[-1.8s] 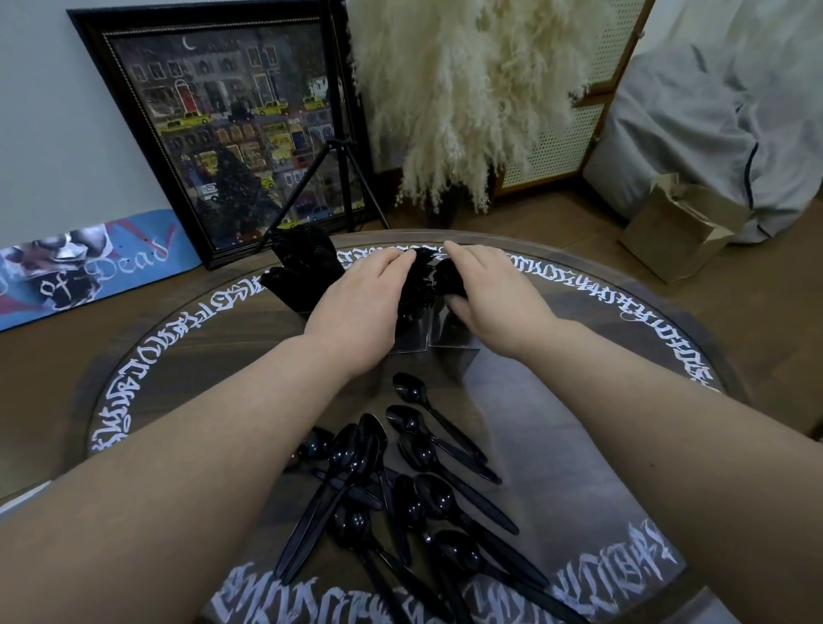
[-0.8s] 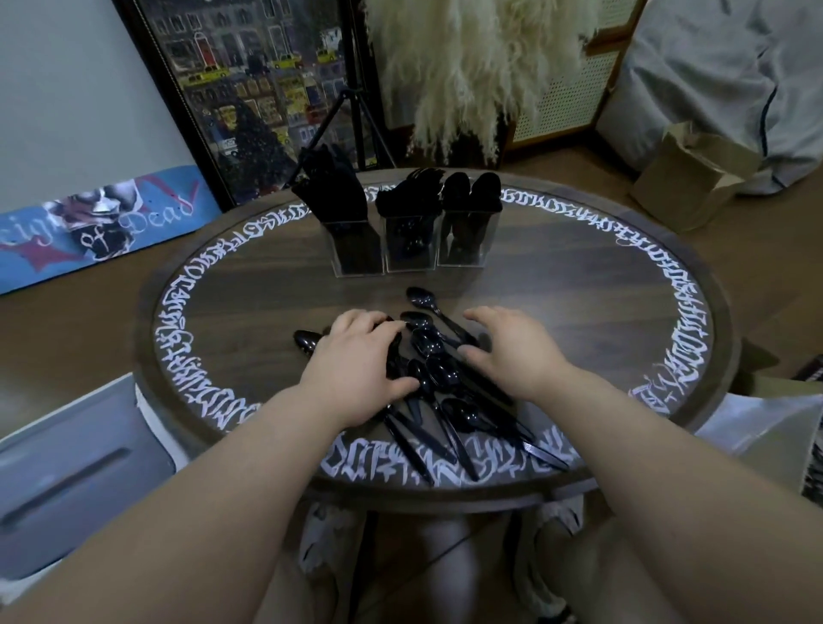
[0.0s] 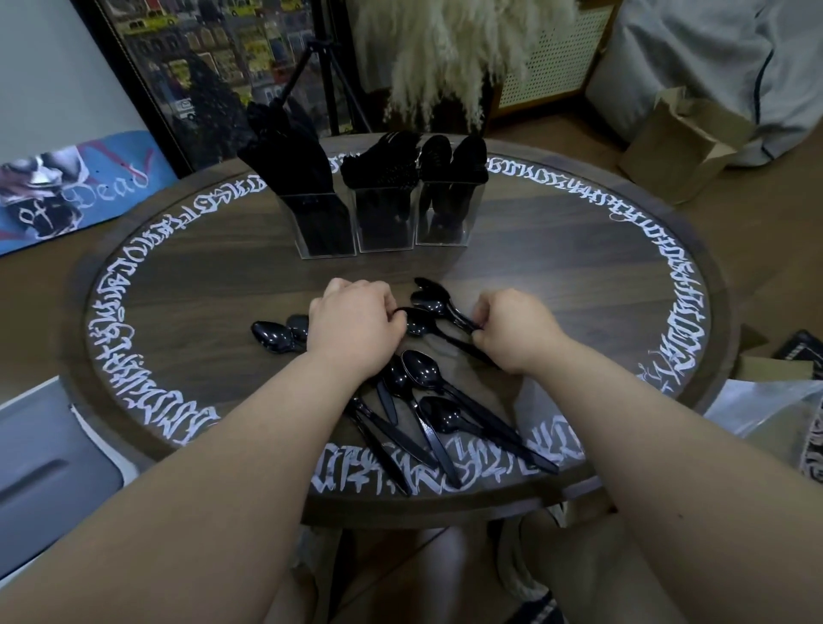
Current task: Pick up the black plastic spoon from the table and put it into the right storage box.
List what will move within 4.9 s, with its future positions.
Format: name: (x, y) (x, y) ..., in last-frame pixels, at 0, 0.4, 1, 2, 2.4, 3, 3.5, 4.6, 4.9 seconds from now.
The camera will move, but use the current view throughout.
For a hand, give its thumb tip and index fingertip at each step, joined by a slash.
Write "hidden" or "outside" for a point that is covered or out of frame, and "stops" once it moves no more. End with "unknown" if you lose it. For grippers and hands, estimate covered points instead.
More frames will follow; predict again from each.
black plastic spoon: (453, 306) (461, 266) (407, 273) (402, 285) (412, 280) (423, 294) (421, 282) (512, 76) (480, 125)
black plastic spoon: (451, 316) (460, 292) (407, 273) (410, 287) (414, 281) (423, 293) (421, 281) (514, 68) (482, 119)
black plastic spoon: (444, 336) (438, 307) (407, 276) (402, 284) (409, 280) (396, 277) (421, 281) (513, 72) (481, 121)
left hand: (403, 305)/(392, 312) (391, 282)/(383, 287) (420, 270)/(425, 297) (414, 286)/(408, 316) (416, 274)/(413, 300) (404, 278)/(418, 301) (428, 288)/(422, 315) (445, 176)/(434, 100) (451, 193)/(447, 120)
right hand: (482, 329)/(481, 323) (475, 300)/(480, 304) (414, 295)/(423, 299) (453, 251)/(445, 252) (425, 244)/(436, 238) (453, 266)/(447, 252) (450, 255)/(443, 233) (562, 17)/(548, 8) (505, 83)/(492, 74)

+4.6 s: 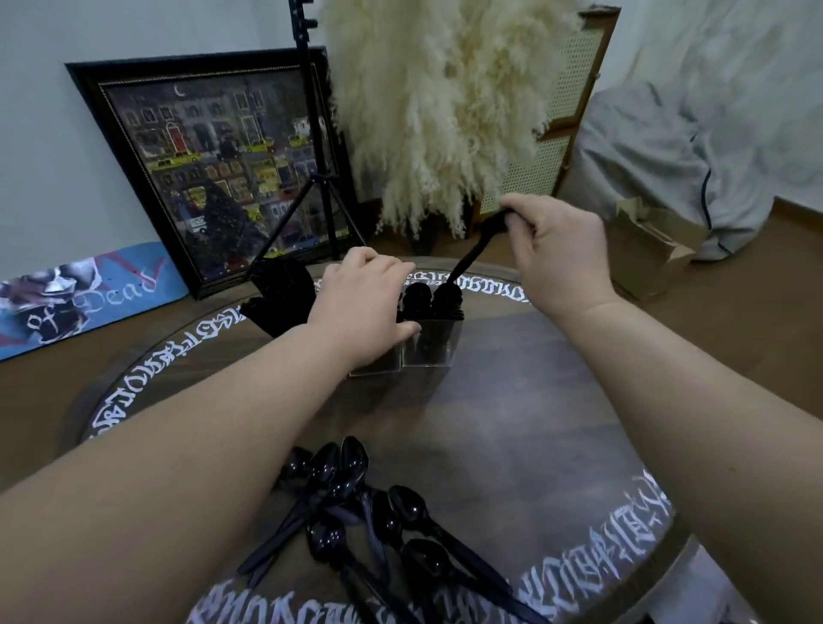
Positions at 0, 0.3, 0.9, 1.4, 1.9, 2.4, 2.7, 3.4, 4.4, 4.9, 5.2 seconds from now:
black plastic spoon: (476, 248) (454, 274) hidden hidden hidden hidden hidden hidden hidden hidden hidden
black plastic spoon: (476, 248) (454, 274) hidden hidden hidden hidden hidden hidden hidden hidden hidden
black plastic spoon: (476, 248) (454, 274) hidden hidden hidden hidden hidden hidden hidden hidden hidden
black plastic spoon: (447, 539) (447, 539) (447, 539) (447, 539) (439, 521) (451, 471) (429, 448) (412, 439) (403, 446) (373, 439) (367, 437)
black plastic spoon: (473, 585) (473, 585) (473, 585) (473, 585) (465, 559) (440, 495) (428, 486) (440, 498) stops
black plastic spoon: hidden hidden hidden hidden hidden hidden hidden (399, 449) (383, 419) (373, 438) (367, 436)
left hand: (424, 320)/(413, 256) (431, 332)/(426, 268) (418, 326)/(418, 276) (407, 420)/(401, 351) (393, 554)/(380, 470) (397, 482)/(393, 452) (433, 494)/(423, 465) (387, 462)/(404, 464) (365, 421)/(373, 402) (367, 443)/(379, 431) (363, 445)/(371, 441)
right hand: (512, 212)/(501, 200) (473, 244)/(462, 235) (446, 327)/(435, 277) (449, 406)/(447, 327) (448, 568)/(456, 518) (435, 482)/(461, 495) (411, 458)/(435, 472) (456, 403)/(451, 398) (456, 418)/(446, 418) (438, 445)/(450, 401) (439, 446)/(444, 422)

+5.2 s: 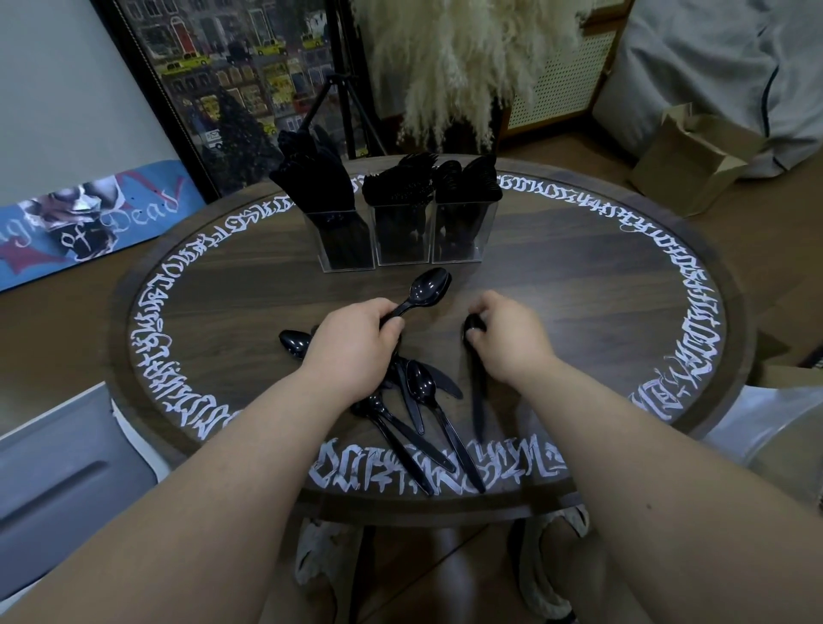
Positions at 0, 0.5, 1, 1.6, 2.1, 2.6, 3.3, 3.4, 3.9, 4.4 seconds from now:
black plastic spoon: (401, 306) (424, 304) (430, 304) (441, 287) (503, 76) (455, 146) hidden hidden hidden hidden
black plastic spoon: (477, 367) (426, 307) (430, 304) (441, 286) (505, 61) (454, 140) hidden hidden hidden hidden
black plastic spoon: (401, 306) (424, 304) (430, 304) (439, 290) (501, 88) (455, 155) hidden hidden hidden hidden
black plastic spoon: (445, 423) (445, 423) (445, 423) (445, 423) (445, 423) (445, 423) (445, 423) (445, 423) (445, 423) (420, 405)
left hand: (398, 312)/(405, 313) (417, 311)/(433, 302) (425, 309)/(435, 286) (437, 300)/(441, 269) (428, 199)/(408, 132) (417, 198)/(409, 138) (422, 207)/(413, 143) (423, 210)/(413, 143) (390, 300)/(382, 244) (361, 370)/(341, 330)
right hand: (470, 326)/(475, 306) (475, 273)/(466, 273) (476, 273)/(464, 259) (494, 261)/(476, 250) (556, 30)/(543, 21) (463, 125)/(450, 118) (440, 193)/(443, 141) (440, 198)/(446, 138) (441, 296)/(435, 242) (396, 381)/(422, 341)

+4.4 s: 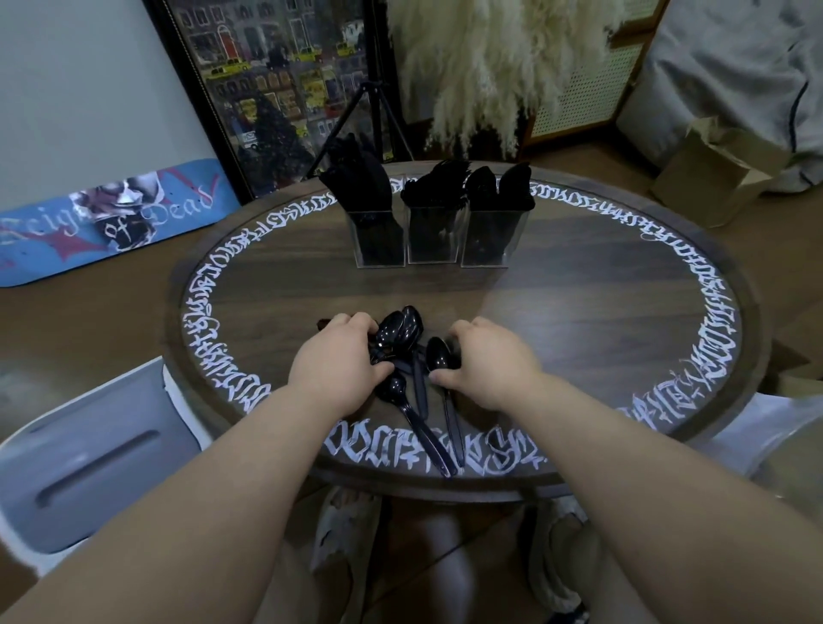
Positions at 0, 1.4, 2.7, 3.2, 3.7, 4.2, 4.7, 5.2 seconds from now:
black plastic knife: (456, 353) (456, 353) (478, 310) (372, 175) (335, 120) (343, 171) hidden hidden
black plastic spoon: (446, 392) (439, 335) (474, 285) stops
black plastic spoon: hidden (399, 288) (424, 335) (412, 337) stops
left hand: (393, 358)/(375, 320) (383, 304)/(387, 310) (404, 328)/(407, 304) (328, 246)/(341, 201) (333, 240)/(345, 192) (338, 241)/(352, 199) (341, 245)/(352, 199) (346, 259)/(354, 208)
right hand: (424, 370)/(449, 334) (451, 283)/(474, 264) (519, 296)/(507, 297) (424, 140)/(406, 115) (360, 85)/(348, 79) (361, 164)/(357, 157) (385, 189)/(399, 161) (396, 194)/(386, 153)

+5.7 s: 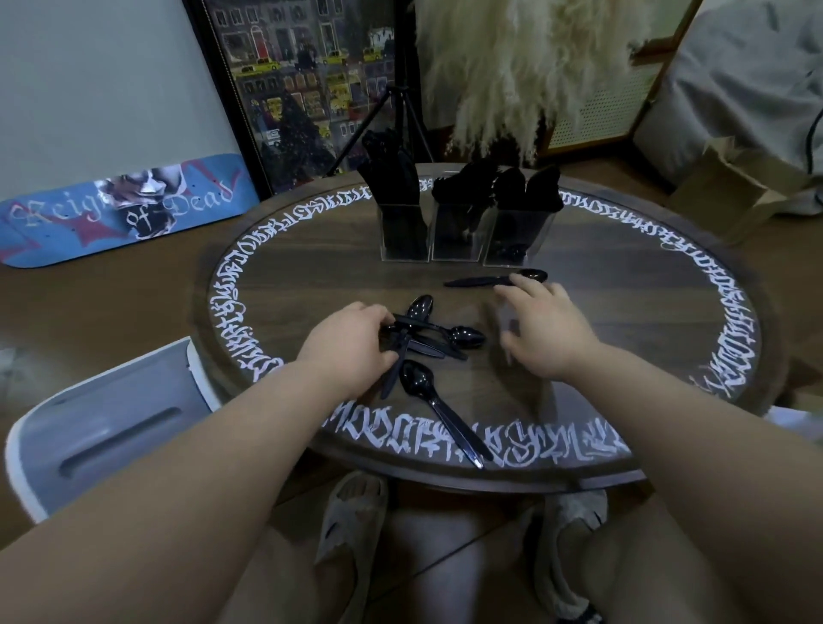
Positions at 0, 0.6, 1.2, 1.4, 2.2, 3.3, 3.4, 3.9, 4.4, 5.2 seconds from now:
black plastic spoon: (496, 279) (459, 302) (495, 303) (508, 302) (468, 288) (589, 107) (573, 135) (542, 182) hidden hidden
black plastic spoon: (440, 329) (439, 332) (453, 294) (456, 267) (469, 287) (594, 100) (578, 128) (545, 177) hidden hidden
left hand: (397, 349)/(392, 312) (420, 320)/(422, 296) (437, 293)/(442, 289) (434, 270)/(443, 264) (447, 291)/(462, 280) (527, 198)/(520, 134) (526, 199)/(521, 138) (520, 203)/(520, 159) (522, 207)/(527, 147) (393, 387)/(391, 361)
right hand: (503, 327)/(497, 280) (481, 319)/(457, 289) (535, 304)/(535, 302) (554, 286)/(536, 283) (512, 253)/(511, 263) (644, 45)/(626, 37) (619, 70)/(603, 66) (562, 162)/(549, 151) (564, 198)/(561, 150) (438, 391)/(463, 371)

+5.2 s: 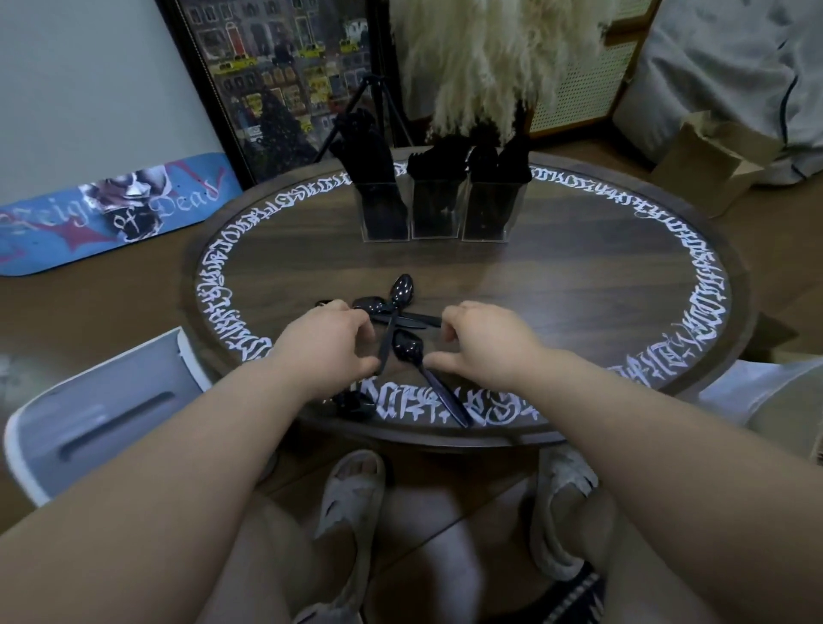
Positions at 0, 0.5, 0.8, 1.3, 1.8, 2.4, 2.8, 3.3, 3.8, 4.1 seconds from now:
black plastic spoon: (334, 403) (330, 392) (335, 379) (372, 287) (412, 288) (416, 295) (419, 289) (417, 285) (476, 251) (560, 76)
pair of nested black plastic spoons: (431, 377) (441, 364) (451, 347) (466, 319) (416, 307) (417, 302) (418, 297) (418, 286) (475, 254) (558, 82)
left hand: (376, 356)/(374, 333) (322, 376)/(346, 366) (332, 379)/(341, 370) (363, 285)/(375, 292) (408, 282)/(422, 281) (417, 283)/(434, 299) (421, 282)/(431, 288) (419, 285)/(424, 310) (467, 260)/(469, 224) (482, 175)/(471, 117)
right hand: (419, 358)/(444, 338) (401, 341)/(413, 330) (427, 318)/(430, 322) (447, 284)/(441, 287) (430, 272)/(438, 270) (427, 280)/(426, 268) (442, 262)/(432, 257) (452, 253)/(443, 228) (515, 217)/(502, 202) (616, 27)/(604, 13)

